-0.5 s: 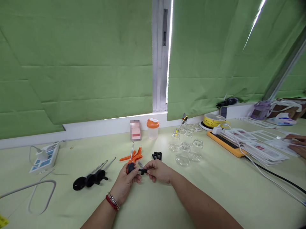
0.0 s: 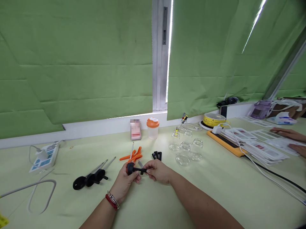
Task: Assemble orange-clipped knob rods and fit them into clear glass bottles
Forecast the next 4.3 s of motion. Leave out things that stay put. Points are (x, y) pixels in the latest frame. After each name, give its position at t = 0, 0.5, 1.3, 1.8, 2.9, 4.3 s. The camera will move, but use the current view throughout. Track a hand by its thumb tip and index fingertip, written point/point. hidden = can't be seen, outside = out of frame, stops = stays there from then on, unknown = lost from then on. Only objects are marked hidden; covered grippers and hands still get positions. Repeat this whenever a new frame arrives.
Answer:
black knob rod with orange clip: (130, 168) (130, 168) (128, 164) (132, 161) (133, 164) hidden
black plastic sleeve: (143, 170) (142, 172) (140, 174) (147, 179) (145, 184) (143, 194)
left hand: (140, 171)/(135, 165) (140, 171)/(136, 165) (138, 169)/(128, 158) (144, 186)/(131, 155) (148, 189)/(134, 158) (146, 203)/(145, 162)
right hand: (147, 172)/(143, 172) (145, 173)/(142, 174) (138, 172)/(134, 170) (141, 169)/(136, 171) (140, 170)/(134, 175) (136, 176)/(135, 173)

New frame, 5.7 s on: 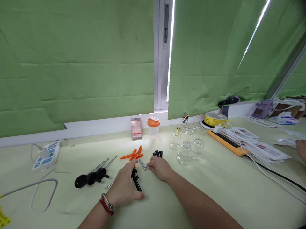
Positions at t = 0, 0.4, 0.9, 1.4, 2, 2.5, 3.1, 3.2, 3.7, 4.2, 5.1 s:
black knob rod with orange clip: (134, 173) (134, 173) (136, 175) (135, 176) (134, 177) stops
small metal pin: (146, 167) (147, 166) (147, 165) (142, 175) hidden hidden hidden hidden hidden hidden hidden
left hand: (141, 193)/(139, 160) (142, 193)/(138, 160) (145, 198)/(141, 163) (143, 196)/(142, 163) (141, 195)/(142, 166) (141, 200)/(144, 168) stops
right hand: (150, 168)/(146, 167) (151, 167)/(149, 167) (152, 169)/(151, 171) (142, 174)/(141, 174) (142, 181)/(138, 183) (140, 184)/(139, 187) (140, 186)/(139, 188) (140, 186)/(139, 188) (140, 188)/(140, 188) (139, 188)/(137, 187) (140, 185)/(140, 187)

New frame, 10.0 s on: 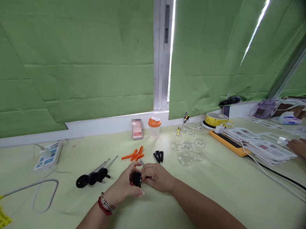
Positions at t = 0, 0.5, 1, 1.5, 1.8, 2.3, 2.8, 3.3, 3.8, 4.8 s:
black knob rod with orange clip: (136, 178) (135, 178) (136, 178) (135, 178) (136, 178) (135, 178) (135, 179) (134, 168) (123, 171) (109, 176)
black plastic sleeve: (139, 185) (139, 185) (138, 185) (138, 185) (138, 185) (138, 185) (138, 185) (142, 183) (137, 177) (120, 179)
left hand: (141, 194)/(142, 166) (142, 194)/(143, 166) (141, 194)/(143, 167) (141, 194)/(143, 168) (141, 194)/(143, 168) (140, 194)/(143, 170) (144, 191)/(143, 178) (146, 189)/(141, 164) (116, 160)/(121, 160) (104, 168)/(103, 170)
right hand: (141, 181)/(141, 184) (141, 181)/(138, 182) (141, 181)/(139, 183) (141, 181)/(138, 184) (141, 181)/(140, 184) (141, 182)/(140, 183) (142, 181)/(139, 181) (141, 176)/(143, 191) (139, 183)/(143, 186) (124, 183)/(129, 182)

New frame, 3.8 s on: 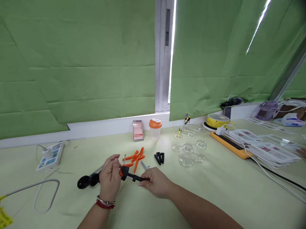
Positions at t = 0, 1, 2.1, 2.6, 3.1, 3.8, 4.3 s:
black knob rod with orange clip: (124, 172) (109, 177) hidden hidden (111, 176) stops
black plastic sleeve: (138, 178) (121, 180) (126, 181) (126, 181) hidden hidden hidden
black knob with steel rod: hidden hidden (114, 162) (123, 167) (135, 176) stops
orange plastic clip: (138, 160) (138, 160) (135, 161) (149, 160) (157, 162) (155, 163) (154, 166)
left hand: (117, 161)/(122, 161) (105, 169)/(104, 171) (114, 154)/(116, 156) (131, 168)/(129, 162) (141, 179)/(140, 176) (140, 177)/(141, 173) (144, 179)/(141, 170)
right hand: (140, 184)/(144, 188) (124, 184)/(129, 184) (137, 173)/(134, 173) (157, 164)/(158, 164) (165, 164)/(164, 163) (160, 172)/(158, 176) (159, 174)/(157, 177)

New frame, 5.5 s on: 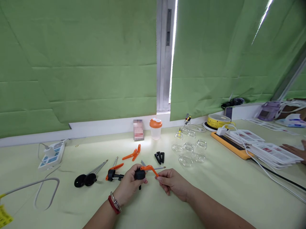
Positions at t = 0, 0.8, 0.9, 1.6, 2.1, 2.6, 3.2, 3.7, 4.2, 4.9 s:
black knob with steel rod: (140, 174) (142, 177) (142, 177) (143, 179) (138, 176) (131, 169) (131, 169) (132, 170) (132, 170) (135, 173)
orange plastic clip: (150, 169) (149, 172) (149, 172) (149, 174) (147, 173) (140, 164) (139, 164) (140, 165) (140, 165) (144, 170)
small metal pin: (143, 163) (143, 163) (143, 163) (143, 163) (143, 163) (143, 163) (143, 163) (143, 171) (145, 177) (144, 196)
left hand: (147, 179)/(145, 171) (147, 186)/(147, 171) (148, 185)/(148, 170) (143, 168)/(148, 170) (139, 167)/(143, 166) (131, 161)/(135, 161) (131, 161)/(135, 161) (132, 161)/(135, 162) (132, 161)/(135, 162) (136, 165)/(139, 166)
right hand: (157, 178)/(159, 183) (157, 182)/(159, 188) (157, 182)/(159, 188) (156, 184)/(155, 188) (155, 189)/(154, 189) (153, 178)/(147, 173) (150, 177)/(146, 174) (150, 180)/(149, 179) (154, 180)/(153, 180) (157, 191)/(154, 196)

